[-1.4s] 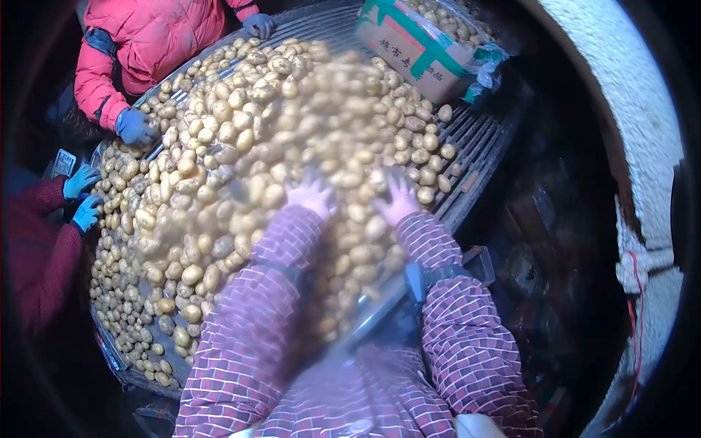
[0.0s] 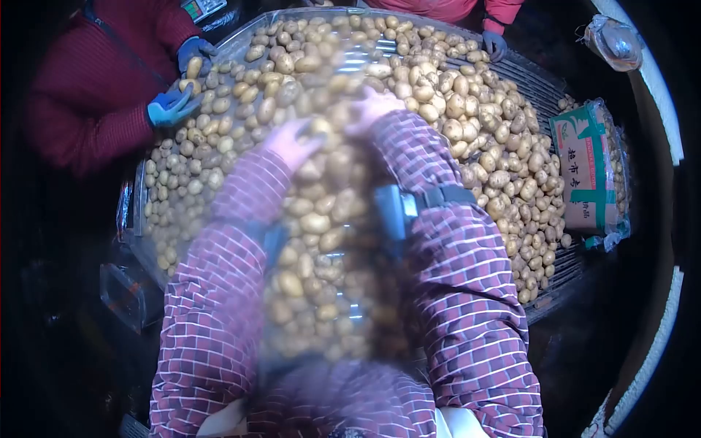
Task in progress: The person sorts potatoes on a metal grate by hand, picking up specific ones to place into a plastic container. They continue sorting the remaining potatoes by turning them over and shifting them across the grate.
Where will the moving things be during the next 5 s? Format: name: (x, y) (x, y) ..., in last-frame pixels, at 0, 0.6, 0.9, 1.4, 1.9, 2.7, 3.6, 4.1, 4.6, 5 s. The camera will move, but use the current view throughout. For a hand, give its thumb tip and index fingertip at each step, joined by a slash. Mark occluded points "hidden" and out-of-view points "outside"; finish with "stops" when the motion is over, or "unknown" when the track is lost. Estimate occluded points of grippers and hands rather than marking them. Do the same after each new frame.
handful of small potatoes: hidden hidden hidden hidden hidden hidden (207, 288) (107, 316) hidden hidden
left hand: (322, 140)/(311, 121) (464, 234)/(463, 196) (461, 243)/(463, 216) (271, 267)/(265, 245) (265, 293)/(260, 274) (249, 228)/(245, 204) (198, 280)/(196, 265) (106, 320)/(115, 316) (184, 226)/(176, 212) (198, 230)/(186, 207)
right hand: (349, 132)/(356, 109) (469, 223)/(478, 191) (483, 232)/(505, 202) (472, 235)/(487, 209) (277, 151)/(294, 145) (267, 186)/(271, 171) (224, 301)/(210, 266) (300, 309)/(298, 286) (362, 320)/(364, 308) (362, 317)/(363, 308)

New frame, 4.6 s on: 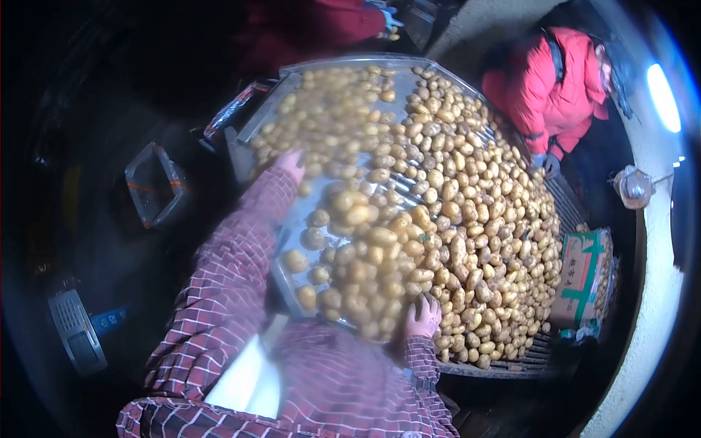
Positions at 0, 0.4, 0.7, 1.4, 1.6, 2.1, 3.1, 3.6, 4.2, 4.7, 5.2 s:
left hand: (304, 164)/(301, 150) (310, 175)/(307, 153) (335, 174)/(340, 167) (165, 159)/(170, 163) (193, 161)/(182, 151) (370, 266)/(375, 244) (400, 269)/(407, 246) (396, 268)/(404, 242) (394, 272)/(404, 247) (401, 270)/(410, 246) (447, 271)/(462, 267)
right hand: (414, 306)/(421, 296) (416, 303)/(422, 294) (416, 304)/(422, 295) (415, 304)/(421, 296) (416, 304)/(421, 296) (418, 305)/(424, 297) (436, 260)/(444, 245) (452, 401)/(454, 391) (485, 289)/(493, 278) (485, 308)/(490, 299) (464, 339)/(459, 329)

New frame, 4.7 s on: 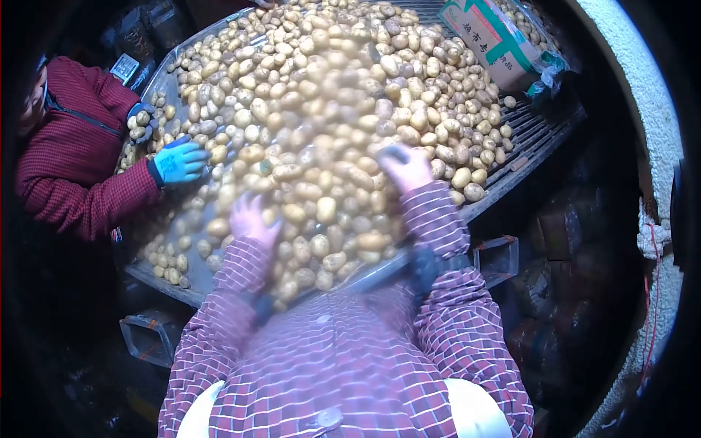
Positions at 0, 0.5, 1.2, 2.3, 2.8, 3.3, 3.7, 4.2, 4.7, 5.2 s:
handful of potatoes: hidden (398, 223) (494, 260) hidden hidden hidden hidden hidden hidden hidden
left hand: (279, 217)/(261, 194) (322, 170)/(333, 150) (363, 237)/(372, 219) (277, 245)/(269, 215) (277, 243)/(270, 216) (278, 243)/(271, 214) (281, 245)/(268, 213) (300, 176)/(303, 166) (320, 190)/(327, 185) (333, 192)/(331, 160)
right hand: (380, 164)/(377, 151) (395, 212)/(386, 205) (512, 260)/(507, 259) (309, 132)/(318, 101) (370, 117)/(380, 100) (526, 243)/(533, 248) (404, 104)/(408, 90) (367, 90)/(377, 75) (355, 99)/(358, 91) (355, 119)/(359, 113)

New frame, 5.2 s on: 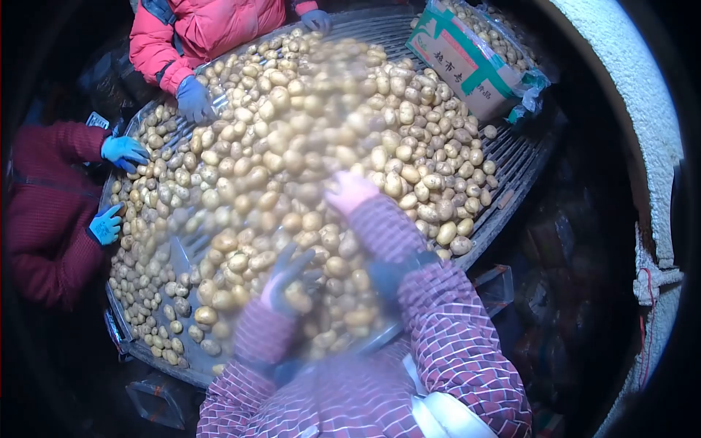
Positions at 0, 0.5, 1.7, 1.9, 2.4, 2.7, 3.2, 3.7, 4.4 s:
handful of potatoes: (299, 297) (296, 296) (383, 295) (462, 298) hidden hidden hidden hidden hidden
left hand: (312, 287)/(305, 253) (300, 283)/(300, 258) (370, 302)/(356, 273) (399, 324)/(398, 297) (273, 313)/(257, 287) (275, 327)/(252, 301) (330, 260)/(327, 220) (327, 231)/(325, 208) (292, 333)/(284, 314)
right hand: (326, 197)/(330, 187) (381, 145)/(395, 130) (388, 288)/(378, 285) (474, 289)/(467, 285) (475, 273)/(476, 261) (347, 279)/(341, 250) (386, 166)/(388, 140) (334, 179)/(341, 159) (321, 281)/(319, 256)

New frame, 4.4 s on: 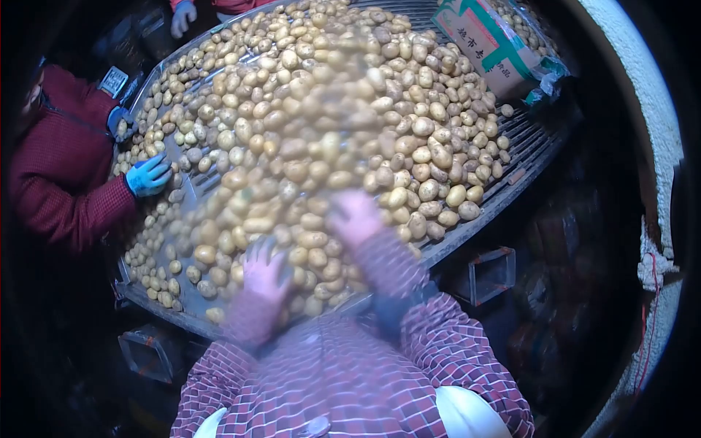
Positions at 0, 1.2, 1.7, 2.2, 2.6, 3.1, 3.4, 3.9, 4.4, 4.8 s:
handful of potatoes: hidden (436, 271) (404, 309) (497, 301) hidden hidden hidden hidden hidden hidden
left hand: (291, 273)/(286, 252) (285, 214)/(284, 203) (332, 252)/(325, 229) (401, 314)/(418, 298) (365, 285)/(383, 262) (330, 235)/(335, 206) (289, 261)/(288, 238) (260, 325)/(232, 291) (299, 237)/(290, 192) (230, 177)/(212, 156)
right hand: (328, 219)/(328, 194) (455, 255)/(431, 236) (410, 303)/(396, 286) (508, 301)/(504, 296) (426, 271)/(434, 254) (507, 262)/(497, 258) (513, 251)/(511, 243) (266, 314)/(250, 296) (365, 204)/(359, 178) (350, 211)/(348, 197)

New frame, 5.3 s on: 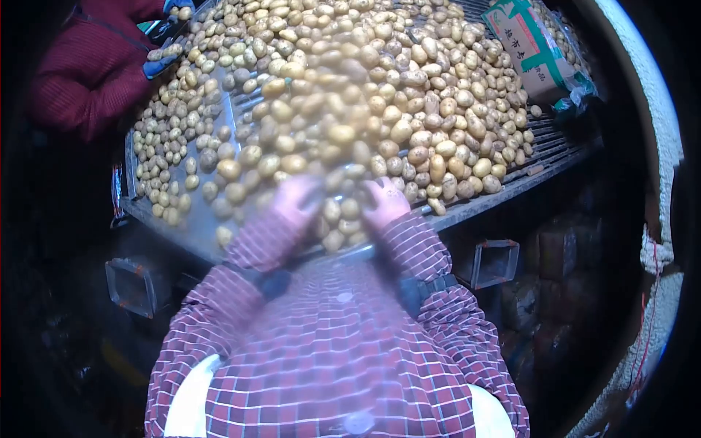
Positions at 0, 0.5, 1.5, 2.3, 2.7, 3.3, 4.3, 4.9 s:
handful of potatoes: hidden hidden (378, 253) (507, 268) hidden hidden hidden hidden
left hand: (318, 201)/(321, 184) (239, 252)/(230, 230) (339, 161)/(338, 145) (353, 222)/(363, 208) (263, 207)/(266, 191) (223, 220)/(221, 209) (367, 232)/(377, 208) (312, 190)/(315, 165)
right hand: (367, 197)/(368, 182) (394, 219)/(396, 196) (381, 232)/(372, 227) (517, 263)/(518, 259) (504, 213)/(497, 203) (306, 154)/(306, 133) (429, 229)/(406, 212) (520, 253)/(513, 247)

